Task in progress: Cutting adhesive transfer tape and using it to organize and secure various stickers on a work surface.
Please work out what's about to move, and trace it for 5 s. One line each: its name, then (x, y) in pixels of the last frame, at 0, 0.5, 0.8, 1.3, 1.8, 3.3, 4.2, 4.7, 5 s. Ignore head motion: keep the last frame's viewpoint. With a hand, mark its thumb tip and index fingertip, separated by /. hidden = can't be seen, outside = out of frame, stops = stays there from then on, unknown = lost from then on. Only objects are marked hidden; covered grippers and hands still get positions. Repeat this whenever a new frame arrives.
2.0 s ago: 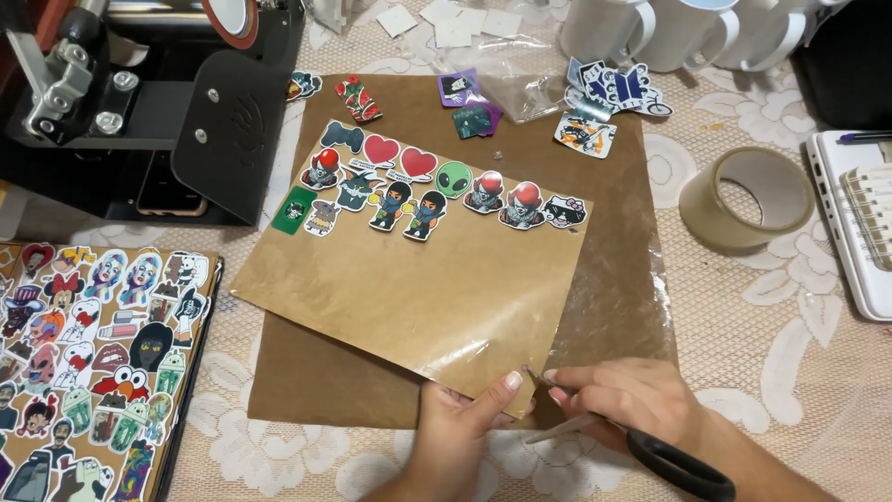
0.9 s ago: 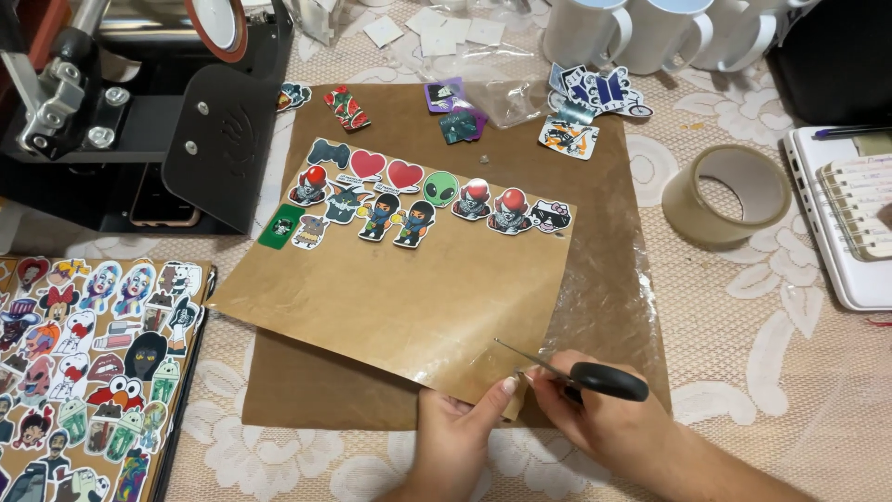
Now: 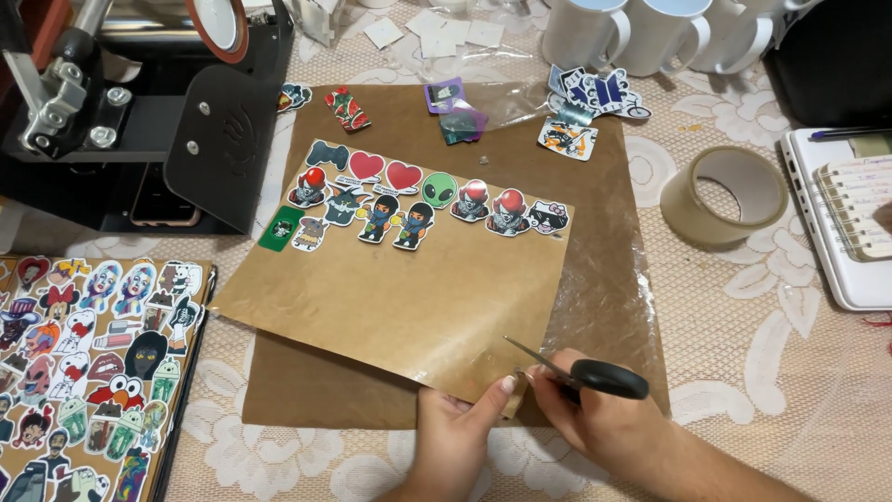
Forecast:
black-handled scissors: (574, 379) (578, 385) (597, 387) (576, 412) (598, 389) (657, 265) (584, 317) (663, 369) (628, 413)
left hand: (513, 379)/(521, 378) (512, 378)/(500, 416) (509, 377)/(514, 377) (507, 386)/(483, 420) (511, 380)/(514, 381) (484, 403)/(487, 384) (497, 382)/(513, 365) (500, 383)/(504, 352) (503, 387)/(506, 360)
right hand: (538, 383)/(552, 379) (537, 383)/(554, 385) (544, 389)/(565, 366) (540, 396)/(535, 382) (545, 389)/(567, 383) (618, 266)/(629, 265) (538, 359)/(569, 347) (572, 390)/(623, 371) (552, 398)/(596, 399)

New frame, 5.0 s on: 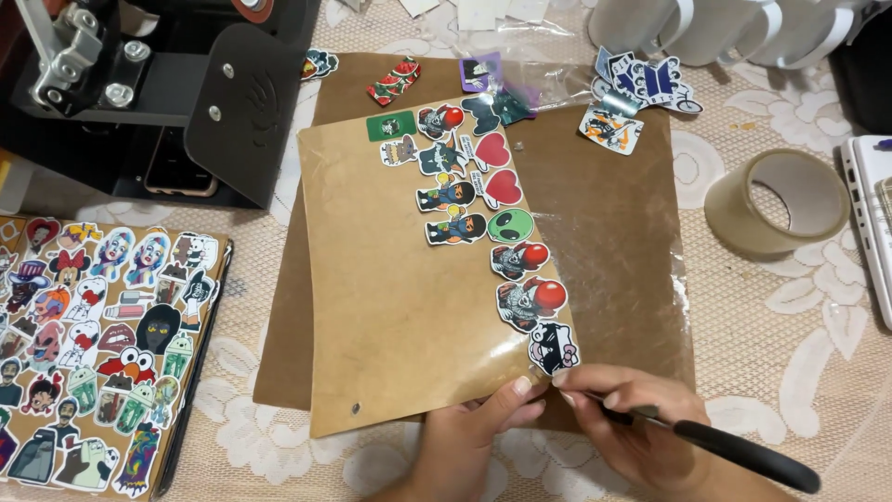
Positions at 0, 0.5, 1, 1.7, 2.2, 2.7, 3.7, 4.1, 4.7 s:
black-handled scissors: (662, 423) (638, 380) (632, 361) (628, 362) (632, 368) (625, 387) (614, 401) (614, 399) (737, 396)
left hand: (527, 384)/(530, 355) (534, 390)/(535, 366) (535, 387)/(543, 371) (534, 386)/(541, 377) (533, 383)/(531, 367) (533, 383)/(534, 367) (537, 386)/(538, 378) (535, 384)/(536, 368) (528, 380)/(521, 345)
right hand: (579, 400)/(629, 406) (568, 385)/(588, 367) (567, 375)/(589, 362) (566, 377)/(606, 366) (568, 376)/(605, 376) (562, 387)/(591, 374) (561, 384)/(577, 404) (562, 384)/(571, 389) (640, 375)/(661, 372)

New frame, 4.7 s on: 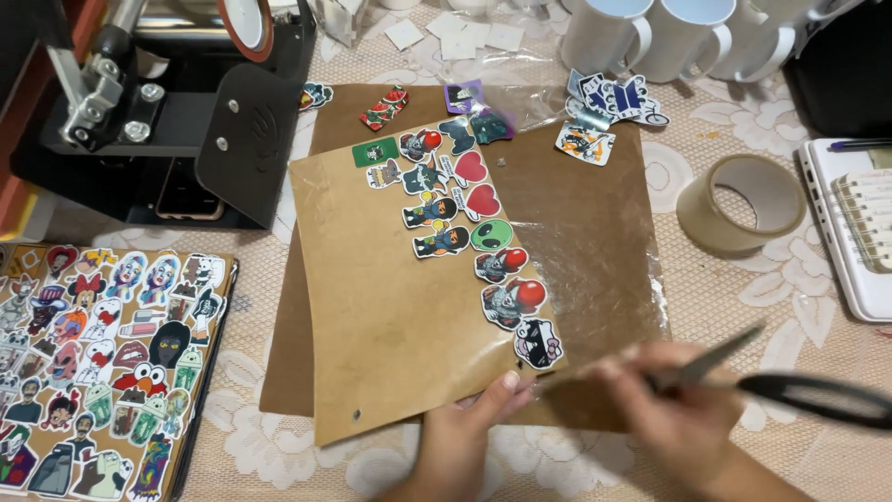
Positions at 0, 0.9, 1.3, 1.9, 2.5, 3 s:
tan sheet with two rows of stickers: (408, 279) (409, 277) (420, 298) (425, 303) (468, 361) (443, 343)
black-handled scissors: (704, 382) (730, 328) (751, 269) (746, 282) (767, 290) (679, 298)
left hand: (514, 378)/(507, 348) (331, 455)/(346, 362) (416, 483)/(409, 459) (372, 462)/(394, 436) outside/(546, 496) (568, 437)/(576, 427)
right hand: (616, 368)/(635, 364) (710, 268)/(698, 230) (737, 247)/(773, 174) (714, 235)/(765, 191) (707, 243)/(760, 201) (670, 287)/(656, 238)

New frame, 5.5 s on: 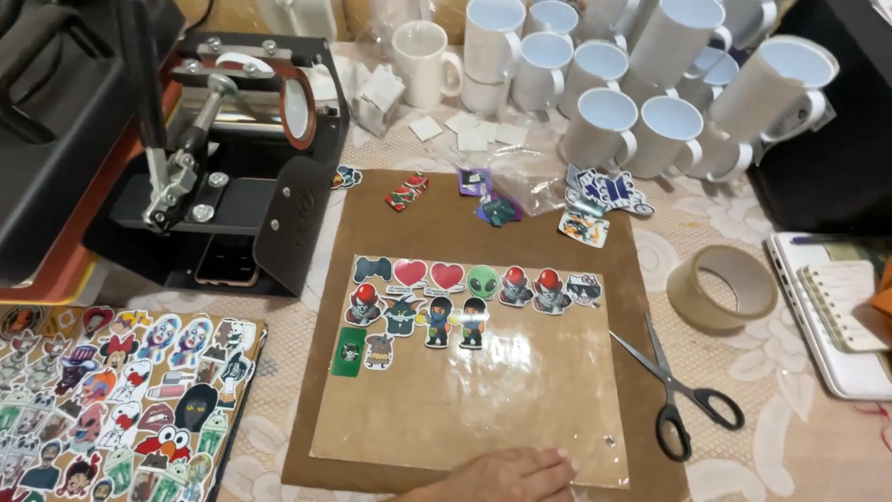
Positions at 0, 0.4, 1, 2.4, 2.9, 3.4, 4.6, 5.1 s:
roll of clear tape: (722, 289) (722, 289) (596, 323) (555, 390) (533, 404) (506, 440) stops
left hand: outside/(571, 473) outside/(571, 471) (495, 391)/(507, 362) (433, 388)/(451, 341) (452, 384)/(468, 362) (460, 402)/(467, 369) (465, 401)/(466, 374) (459, 414)/(479, 385)

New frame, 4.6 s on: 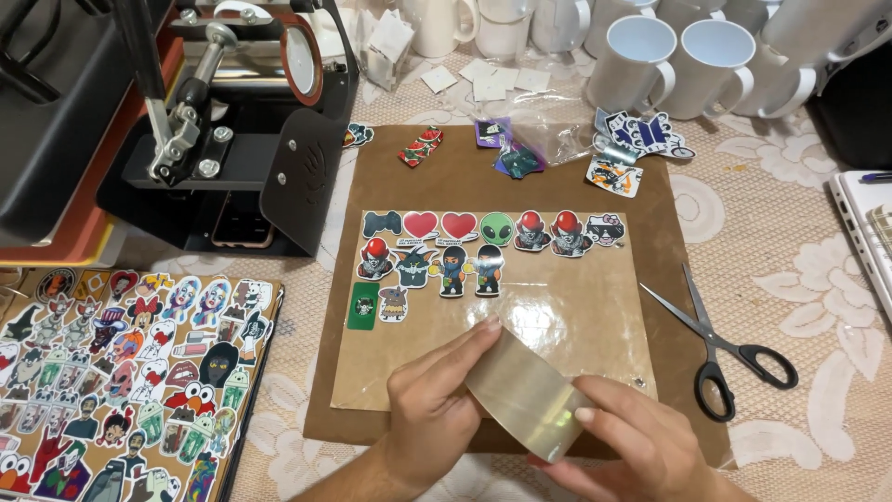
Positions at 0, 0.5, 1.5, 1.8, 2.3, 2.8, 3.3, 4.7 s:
left hand: (488, 359)/(488, 329) (482, 370)/(502, 338) (482, 376)/(516, 348) (484, 378)/(518, 350) (484, 379)/(516, 351) (491, 380)/(518, 353) (489, 379)/(520, 355) (473, 379)/(504, 344)
right hand: (537, 461)/(589, 413) (529, 457)/(573, 393) (538, 445)/(576, 388) (537, 439)/(580, 388) (539, 437)/(580, 384) (545, 439)/(577, 393) (541, 439)/(580, 392) (546, 444)/(579, 375)

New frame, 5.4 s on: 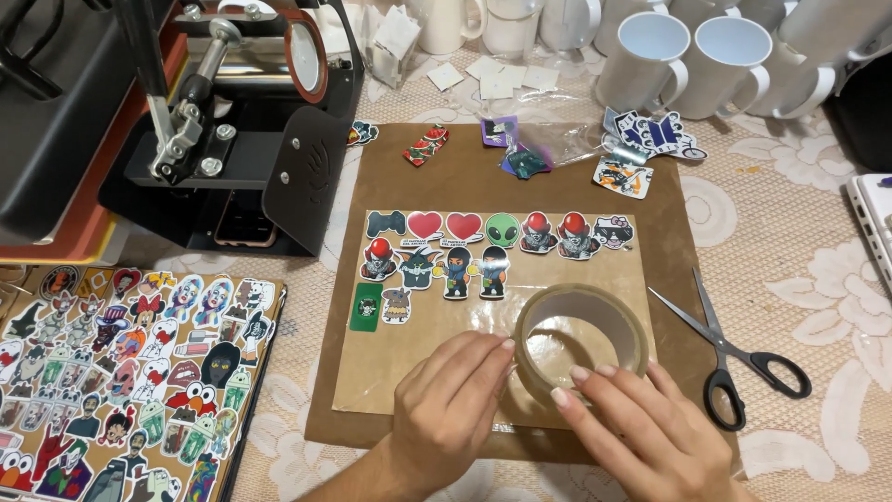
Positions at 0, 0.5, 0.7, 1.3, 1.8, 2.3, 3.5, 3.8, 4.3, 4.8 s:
roll of clear tape: (581, 349) (575, 349) (572, 351) (533, 414) (536, 424) (536, 420) (535, 416) (534, 418) (533, 409) (577, 367)
left hand: (501, 363)/(508, 347) (502, 367)/(504, 360) (504, 373)/(505, 370) (526, 451)/(530, 340) (543, 444)/(554, 348) (541, 440)/(552, 348) (548, 438)/(547, 343) (550, 441)/(547, 345) (546, 436)/(538, 342) (524, 416)/(505, 333)
right hand: (589, 416)/(565, 397) (576, 412)/(547, 392) (573, 414)/(546, 391) (621, 495)/(577, 390) (600, 423)/(605, 410) (620, 411)/(608, 411) (617, 400)/(613, 393) (614, 404)/(608, 399) (622, 400)/(608, 401) (549, 447)/(588, 394)

